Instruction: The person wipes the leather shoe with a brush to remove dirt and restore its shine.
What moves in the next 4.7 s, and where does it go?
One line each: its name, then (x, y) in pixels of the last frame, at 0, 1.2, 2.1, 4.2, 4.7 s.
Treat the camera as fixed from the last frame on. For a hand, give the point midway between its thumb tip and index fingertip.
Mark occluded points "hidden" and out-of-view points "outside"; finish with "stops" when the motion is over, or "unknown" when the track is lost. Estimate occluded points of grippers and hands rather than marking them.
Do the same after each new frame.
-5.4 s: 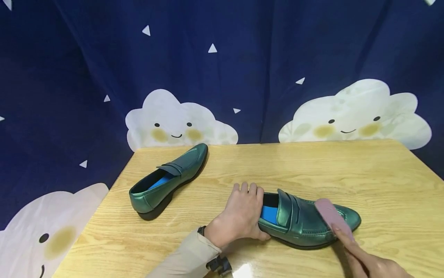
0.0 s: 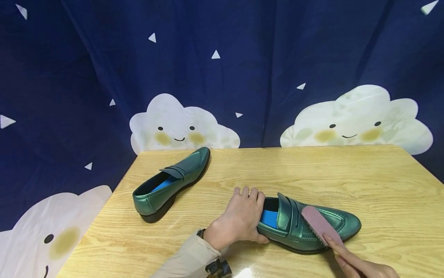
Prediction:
green leather loafer: (297, 224) (297, 225) (297, 224) (301, 209) (300, 212)
pink shoe brush: (323, 228) (331, 226) (330, 227) (333, 222) (326, 221)
left hand: (266, 218) (266, 218) (266, 218) (269, 205) (268, 213)
right hand: (334, 245) (340, 239) (339, 243) (343, 237) (334, 239)

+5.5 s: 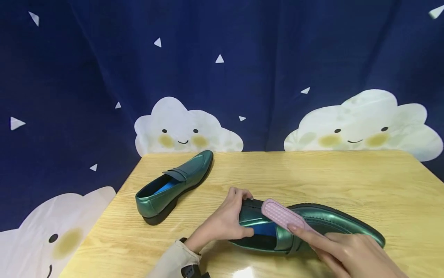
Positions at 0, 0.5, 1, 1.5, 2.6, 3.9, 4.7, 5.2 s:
pink shoe brush: (290, 220) (277, 220) (285, 208) (276, 222) (271, 225) (267, 237) (279, 214) (280, 216)
left hand: (255, 213) (255, 214) (265, 208) (257, 217) stops
right hand: (305, 242) (291, 238) (296, 228) (286, 236) (282, 241) (278, 248) (288, 237) (289, 238)

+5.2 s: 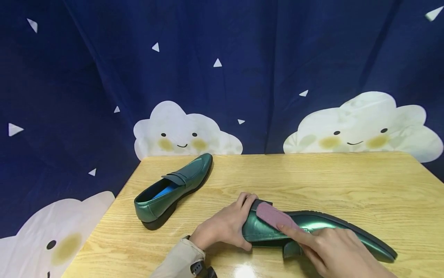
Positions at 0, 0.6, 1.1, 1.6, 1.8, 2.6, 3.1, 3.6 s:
green leather loafer: (314, 225) (314, 224) (313, 229) (313, 231) (313, 230) (314, 230) (313, 235) (312, 237)
pink shoe brush: (280, 220) (287, 215) (277, 231) (285, 232) (294, 219) (296, 226) (306, 218) (310, 220)
right hand: (289, 242) (296, 238) (291, 249) (300, 251) (309, 243) (314, 249) (324, 241) (328, 246)

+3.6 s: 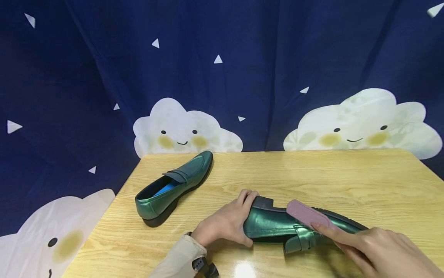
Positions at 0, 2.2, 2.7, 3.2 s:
pink shoe brush: (311, 217) (343, 223) (331, 234) hidden
right hand: (329, 242) (342, 252) (336, 263) unknown

